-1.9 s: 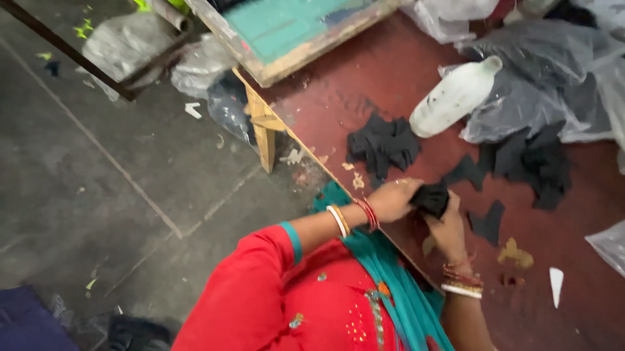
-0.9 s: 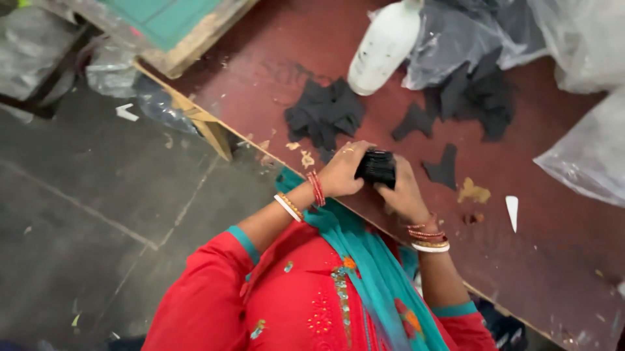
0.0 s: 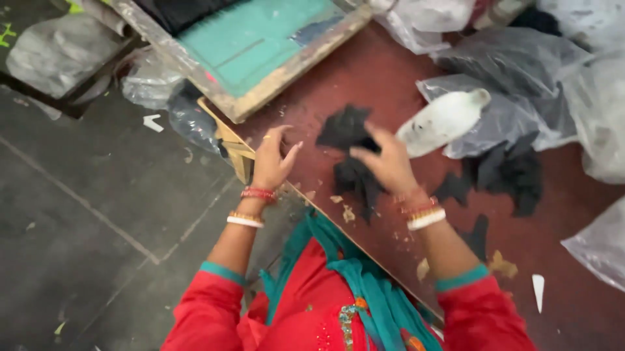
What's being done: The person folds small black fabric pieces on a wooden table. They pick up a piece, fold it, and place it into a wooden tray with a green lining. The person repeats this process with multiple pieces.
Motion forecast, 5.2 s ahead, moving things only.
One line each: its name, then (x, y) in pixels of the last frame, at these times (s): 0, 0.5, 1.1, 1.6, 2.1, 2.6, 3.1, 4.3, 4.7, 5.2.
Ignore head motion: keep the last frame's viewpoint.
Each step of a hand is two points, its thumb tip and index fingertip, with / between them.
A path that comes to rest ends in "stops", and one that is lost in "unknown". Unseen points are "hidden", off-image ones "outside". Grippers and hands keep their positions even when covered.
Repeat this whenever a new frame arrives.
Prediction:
stack of black fabric pieces: (347, 130) outside outside outside hidden hidden hidden hidden hidden hidden
stack of black fabric pieces: (357, 178) (357, 178) (357, 178) (357, 178) (357, 178) (360, 185) (357, 190) (366, 199) (383, 212) (385, 210)
left hand: (307, 154)/(298, 130) (289, 146)/(285, 148) (287, 145)/(282, 147) (288, 142)/(284, 146) (287, 145)/(277, 146) (351, 214)/(332, 180) (340, 214)/(333, 186) (356, 212)/(350, 178) (370, 230)/(379, 194) (366, 233)/(383, 176)
right hand: (353, 151)/(367, 124) outside outside (290, 6)/outside (385, 186)/(381, 181) (366, 208)/(366, 190) (368, 203)/(367, 185) (367, 216)/(386, 185) (374, 227)/(404, 178) (373, 228)/(403, 179)

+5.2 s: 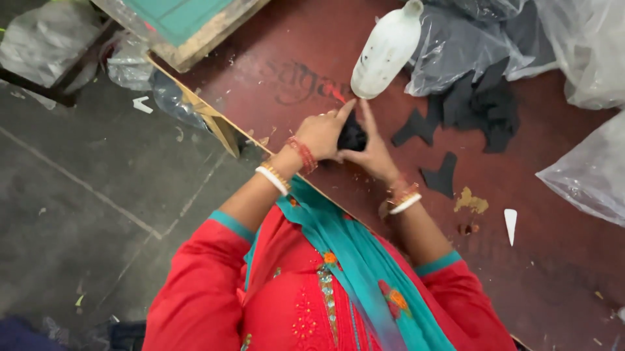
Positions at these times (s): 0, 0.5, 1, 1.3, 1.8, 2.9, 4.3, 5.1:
stack of black fabric pieces: (352, 134) (346, 138) (347, 142) (353, 135) (352, 136) (350, 140) (339, 139) outside
left hand: (337, 161)/(348, 101) (311, 131)/(302, 118) (326, 142)/(326, 112) (344, 158)/(340, 111) (335, 156)/(336, 118) (337, 159)/(340, 120) (335, 150)/(331, 125) (248, 75)/(246, 72)
right hand: (342, 154)/(366, 100) (355, 138)/(368, 103) (348, 148)/(369, 99) (344, 157)/(369, 98) (356, 157)/(364, 115) (356, 158)/(364, 126) (339, 155)/(343, 130) outside

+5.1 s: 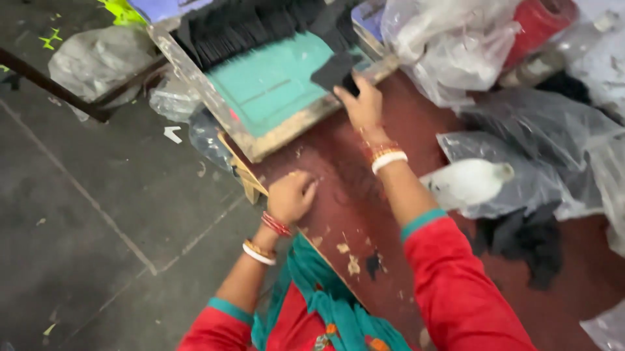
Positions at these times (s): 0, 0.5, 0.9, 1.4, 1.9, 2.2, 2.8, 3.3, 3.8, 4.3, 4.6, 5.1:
stack of black fabric pieces: (337, 73) (340, 34) (333, 34) (333, 39) (331, 31) hidden hidden hidden hidden hidden hidden hidden
bunch of black fabric pieces: (522, 240) (522, 240) (522, 240) (522, 240) (522, 240) (522, 240) (522, 240) (518, 249) (483, 259) (493, 279) (505, 286) (424, 326)
Y-shaped black fabric piece: (459, 260) (459, 260) (459, 260) (459, 260) (459, 260) (459, 260) (455, 263) (445, 275) (428, 270) (437, 277) (442, 280) (457, 287)
left hand: (313, 181)/(311, 176) (310, 182)/(305, 183) (310, 182)/(304, 183) (310, 181)/(304, 183) (313, 177)/(307, 179) (312, 188)/(307, 187) (426, 291)/(419, 272) (420, 287)/(421, 268) (406, 273)/(411, 268) (410, 263)/(402, 277) (416, 258)/(410, 270) (429, 347)/(431, 317)
right hand: (335, 90)/(350, 70) (324, 46)/(342, 35) (323, 38)/(357, 31) (325, 50)/(355, 41) (333, 80)/(350, 57) (333, 265)/(328, 251) (467, 279)/(474, 266) (553, 262)/(558, 247) (485, 277)/(508, 254) (492, 301)/(524, 282) (494, 309)/(542, 291) (439, 339)/(443, 313)

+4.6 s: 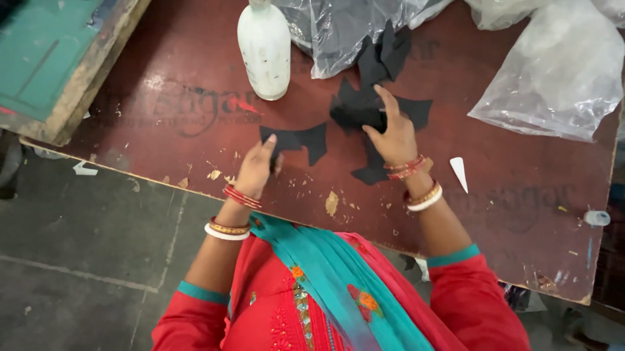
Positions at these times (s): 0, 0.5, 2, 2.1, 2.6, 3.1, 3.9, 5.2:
bunch of black fabric pieces: (358, 107) (310, 186) (315, 153) (316, 147) (320, 162) (315, 146) (284, 136) (279, 140)
left hand: (271, 138)/(278, 151) (314, 199)/(314, 175) (318, 177)/(318, 163) (320, 171)/(317, 167) (313, 167)/(328, 172) (324, 167)/(326, 164) (302, 154)/(298, 147) (298, 156)/(298, 152)
right hand: (364, 132)/(379, 89) (322, 188)/(305, 164) (364, 143)/(361, 137) (360, 140)/(358, 129) (341, 158)/(333, 131) (401, 109)/(403, 94) (401, 142)/(404, 133) (365, 131)/(349, 116)

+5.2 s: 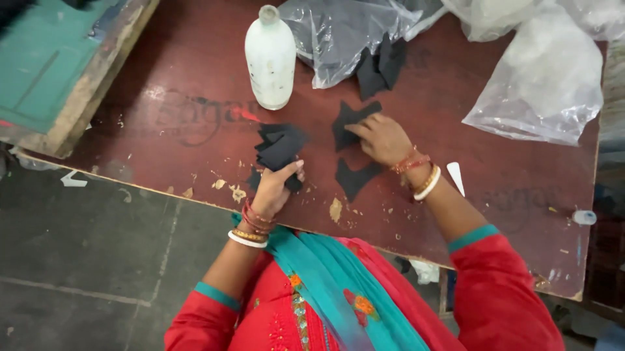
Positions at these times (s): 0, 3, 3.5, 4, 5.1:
bunch of black fabric pieces: (280, 149) (329, 138) (330, 138) (333, 137) (295, 139)
left hand: (300, 164)/(299, 161) (344, 153)/(345, 150) (346, 150)/(347, 149) (345, 162)/(345, 146) (312, 156)/(314, 153)

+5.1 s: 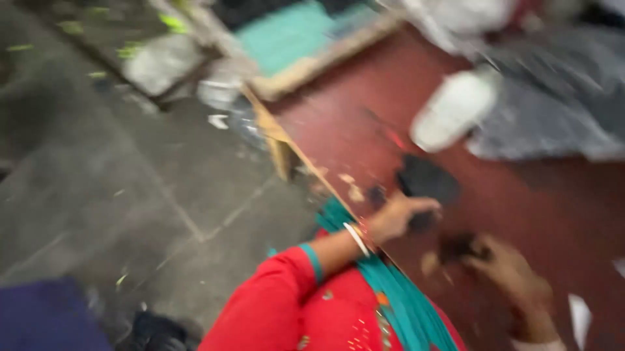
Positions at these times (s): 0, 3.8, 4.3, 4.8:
bunch of black fabric pieces: (427, 182) (452, 223) (456, 229) (457, 224)
left hand: (432, 204)/(435, 202) (443, 246)/(447, 208) (446, 250)/(453, 212) (451, 246)/(447, 198)

